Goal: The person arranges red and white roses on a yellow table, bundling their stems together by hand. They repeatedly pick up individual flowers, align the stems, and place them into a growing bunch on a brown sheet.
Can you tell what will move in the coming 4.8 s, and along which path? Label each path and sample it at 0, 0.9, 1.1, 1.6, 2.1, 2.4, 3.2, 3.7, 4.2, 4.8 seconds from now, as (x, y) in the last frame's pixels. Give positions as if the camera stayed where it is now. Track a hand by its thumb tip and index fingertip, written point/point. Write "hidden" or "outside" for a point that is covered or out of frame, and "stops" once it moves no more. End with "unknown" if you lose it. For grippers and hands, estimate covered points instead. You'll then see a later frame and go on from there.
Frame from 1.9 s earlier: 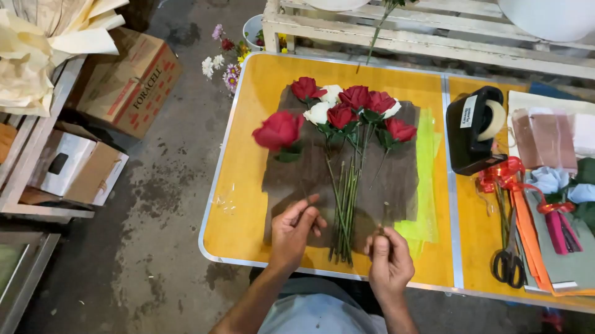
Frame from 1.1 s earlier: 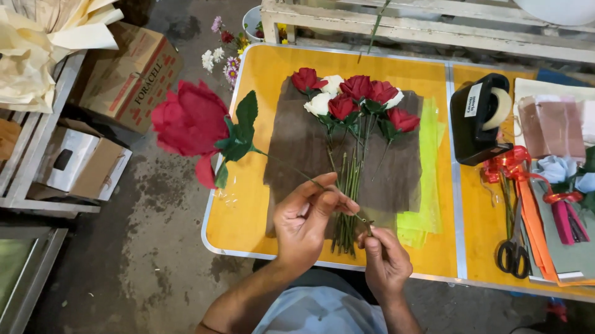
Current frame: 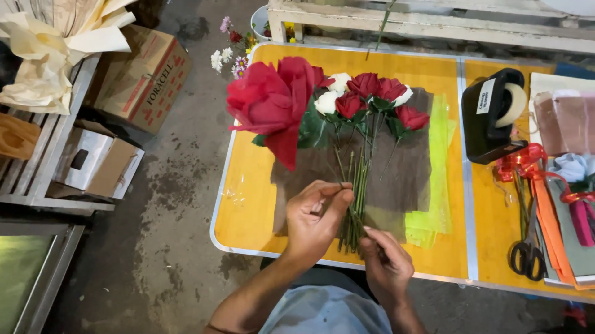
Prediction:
red rose with a drooping petal: (274, 104) (321, 82) (316, 88) (281, 92) (322, 73) (367, 48) (479, 103) (419, 87) (468, 117) (456, 114)
green stem stick: (368, 238) (359, 260) (361, 267) (356, 268) (341, 257) (336, 218) (339, 229) (337, 231) (337, 236) (335, 223)
left hand: (347, 193)/(348, 193) (347, 181)/(344, 188) (341, 185)/(337, 192) (318, 170)/(318, 189) (344, 175)/(345, 188) (356, 170)/(363, 182) (356, 216)/(365, 221) (353, 217)/(361, 223) (353, 221)/(362, 228) (354, 204)/(360, 204)
right hand: (364, 241)/(365, 230) (354, 246)/(353, 233) (354, 243)/(344, 237) (345, 240)/(336, 226) (344, 235)/(339, 229) (391, 186)/(372, 182) (374, 184)/(378, 197) (366, 191)/(362, 186) (378, 182)/(382, 194) (382, 168)/(379, 171)

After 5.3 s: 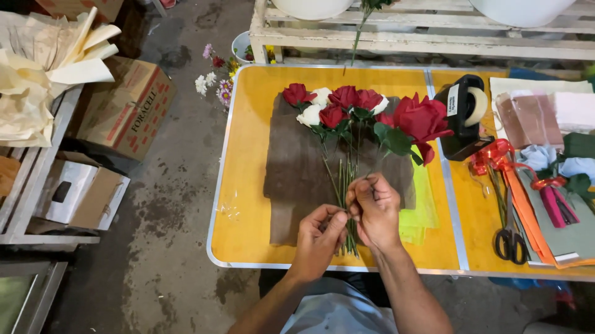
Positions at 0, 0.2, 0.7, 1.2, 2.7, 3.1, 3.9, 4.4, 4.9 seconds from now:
red rose with a drooping petal: (417, 122) (412, 127) (385, 118) (327, 117) (261, 99) (257, 96) stops
red rose with leaves: (385, 122) (385, 122) (385, 122) (385, 122) (385, 122) (402, 128) (253, 174) (248, 161) (252, 121)
green stem stick: (328, 234) (328, 234) (321, 237) (275, 251) (268, 200) stops
green stem stick: (336, 193) (336, 193) (336, 193) (336, 193) (336, 193) (336, 193) (343, 196) (349, 191) (371, 216)
left hand: (343, 213)/(349, 217) (343, 212)/(349, 218) (342, 205)/(348, 212) (303, 201)/(308, 208) (267, 166)/(267, 160) (330, 198)/(332, 194) (287, 192)/(290, 189) (298, 189)/(297, 185) (326, 168)/(329, 168)
right hand: (362, 179)/(362, 188) (358, 181)/(358, 192) (353, 174)/(349, 179) (314, 173)/(310, 177) (375, 166)/(380, 164) (381, 172)/(390, 166) (340, 182)/(342, 173) (350, 191)/(350, 186) (365, 222)/(364, 211)

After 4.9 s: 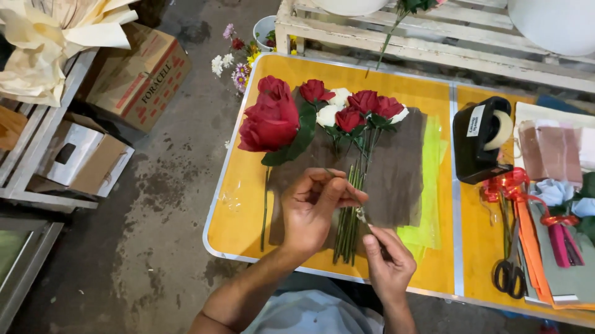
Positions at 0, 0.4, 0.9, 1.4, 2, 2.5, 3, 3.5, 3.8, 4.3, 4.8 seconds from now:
red rose with leaves: (272, 127) (277, 128) (280, 126) (284, 129) (310, 131) (327, 134) (339, 136) (347, 141) (347, 133) (358, 132) (354, 136)
green stem stick: (379, 241) (379, 239) (378, 240) (378, 244) (365, 243) (365, 248) (366, 252) (362, 258) (362, 270) (359, 265) (358, 270)
left hand: (339, 182)/(341, 181) (340, 182)/(343, 183) (340, 182)/(341, 181) (338, 186)/(335, 189) (333, 170)/(336, 175) (346, 172)/(341, 189) (352, 179)/(350, 189) (355, 184)/(350, 192) (359, 181)/(355, 189) (365, 191)/(359, 197) (360, 193)/(355, 200)
right hand: (367, 238)/(368, 227) (369, 235)/(370, 223) (368, 235)/(370, 224) (370, 238)/(376, 228) (354, 237)/(357, 230) (356, 242)/(357, 236) (358, 246)/(361, 239) (355, 248)/(350, 240) (364, 230)/(355, 224) (363, 227)/(355, 226) (360, 227)/(353, 241)

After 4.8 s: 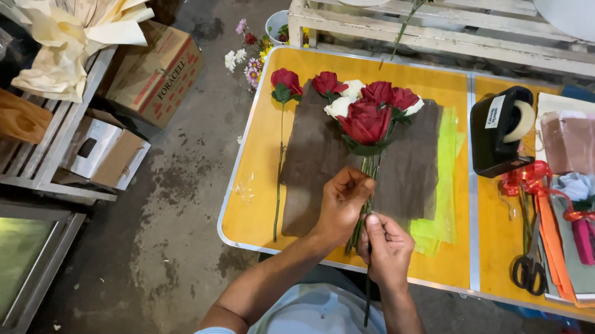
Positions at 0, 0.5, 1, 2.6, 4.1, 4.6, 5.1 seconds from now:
red rose with leaves: (365, 125) (340, 112) (339, 107) (272, 90) stops
red rose with leaves: (403, 99) (403, 99) (403, 99) (403, 99) (403, 99) (403, 99) (435, 96)
green stem stick: (369, 260) (377, 245) (349, 246) (269, 192) stops
green stem stick: hidden hidden hidden (398, 229) (385, 206) (390, 213) (390, 213)
left hand: (372, 182)/(367, 190) (361, 172)/(356, 174) (349, 190)/(347, 172) unknown
right hand: (371, 217)/(364, 231) (369, 221)/(368, 213) (351, 211)/(349, 200) (400, 205)/(400, 199) (388, 187)/(388, 180) (378, 159)/(384, 162) (411, 155)/(406, 158)

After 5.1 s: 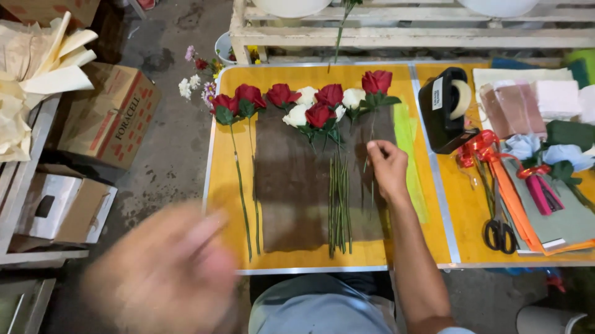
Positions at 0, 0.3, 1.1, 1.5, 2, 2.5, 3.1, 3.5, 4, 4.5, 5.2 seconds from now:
red rose with leaves: (377, 85) (360, 116) (244, 129) (225, 154) (227, 152) (231, 144) (211, 121) (217, 119) (229, 121) (232, 106) (239, 123)
green stem stick: (364, 199) (364, 226) (353, 229) (409, 185) (371, 205) (362, 212) (360, 226) (358, 228) stops
left hand: (204, 243)/(218, 219) (349, 189)/(352, 181) (290, 189)/(295, 189) (286, 201)/(285, 197) (291, 199)/(286, 188) (296, 200)/(297, 190) (297, 177)/(301, 174) (302, 180)/(306, 180) (312, 185)/(312, 181) (307, 179)/(310, 179) (313, 187)/(312, 187)
right hand: (371, 144)/(367, 147) (360, 189)/(356, 188) (357, 201)/(358, 200) (397, 184)/(396, 175) (380, 185)/(407, 159) (349, 209)/(350, 201) (345, 220)/(347, 213) (345, 225)/(346, 218) stops

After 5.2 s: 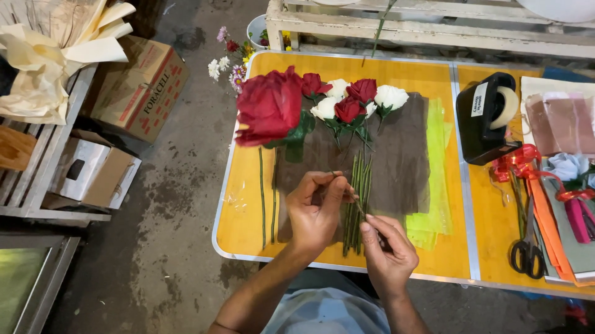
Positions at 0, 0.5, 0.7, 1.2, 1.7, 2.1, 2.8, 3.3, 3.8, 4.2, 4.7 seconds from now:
red rose with leaves: (271, 109) (307, 91) (314, 95) (329, 86) (349, 88) (350, 95) (306, 89) (353, 87) (373, 84) (476, 74) (518, 107)
green stem stick: (376, 232) (374, 233) (375, 234) (367, 239) (368, 246) (366, 249) (379, 238) (391, 249) (385, 251) (385, 235) (388, 237)
left hand: (340, 183)/(338, 183) (350, 180)/(349, 184) (352, 182)/(347, 185) (350, 169)/(351, 167) (365, 176)/(356, 182) (368, 180)/(362, 185) (360, 169)/(349, 172) (382, 176)/(373, 179) (388, 176)/(379, 184) (395, 200)/(408, 197) (408, 201)/(421, 204)
right hand: (364, 227)/(367, 219) (365, 229)/(368, 219) (364, 227)/(367, 217) (361, 222)/(359, 215) (367, 209)/(364, 210) (367, 212)/(364, 213) (370, 215)/(370, 205) (391, 215)/(387, 210) (384, 216)/(378, 214) (407, 207)/(397, 206) (443, 191)/(432, 181)

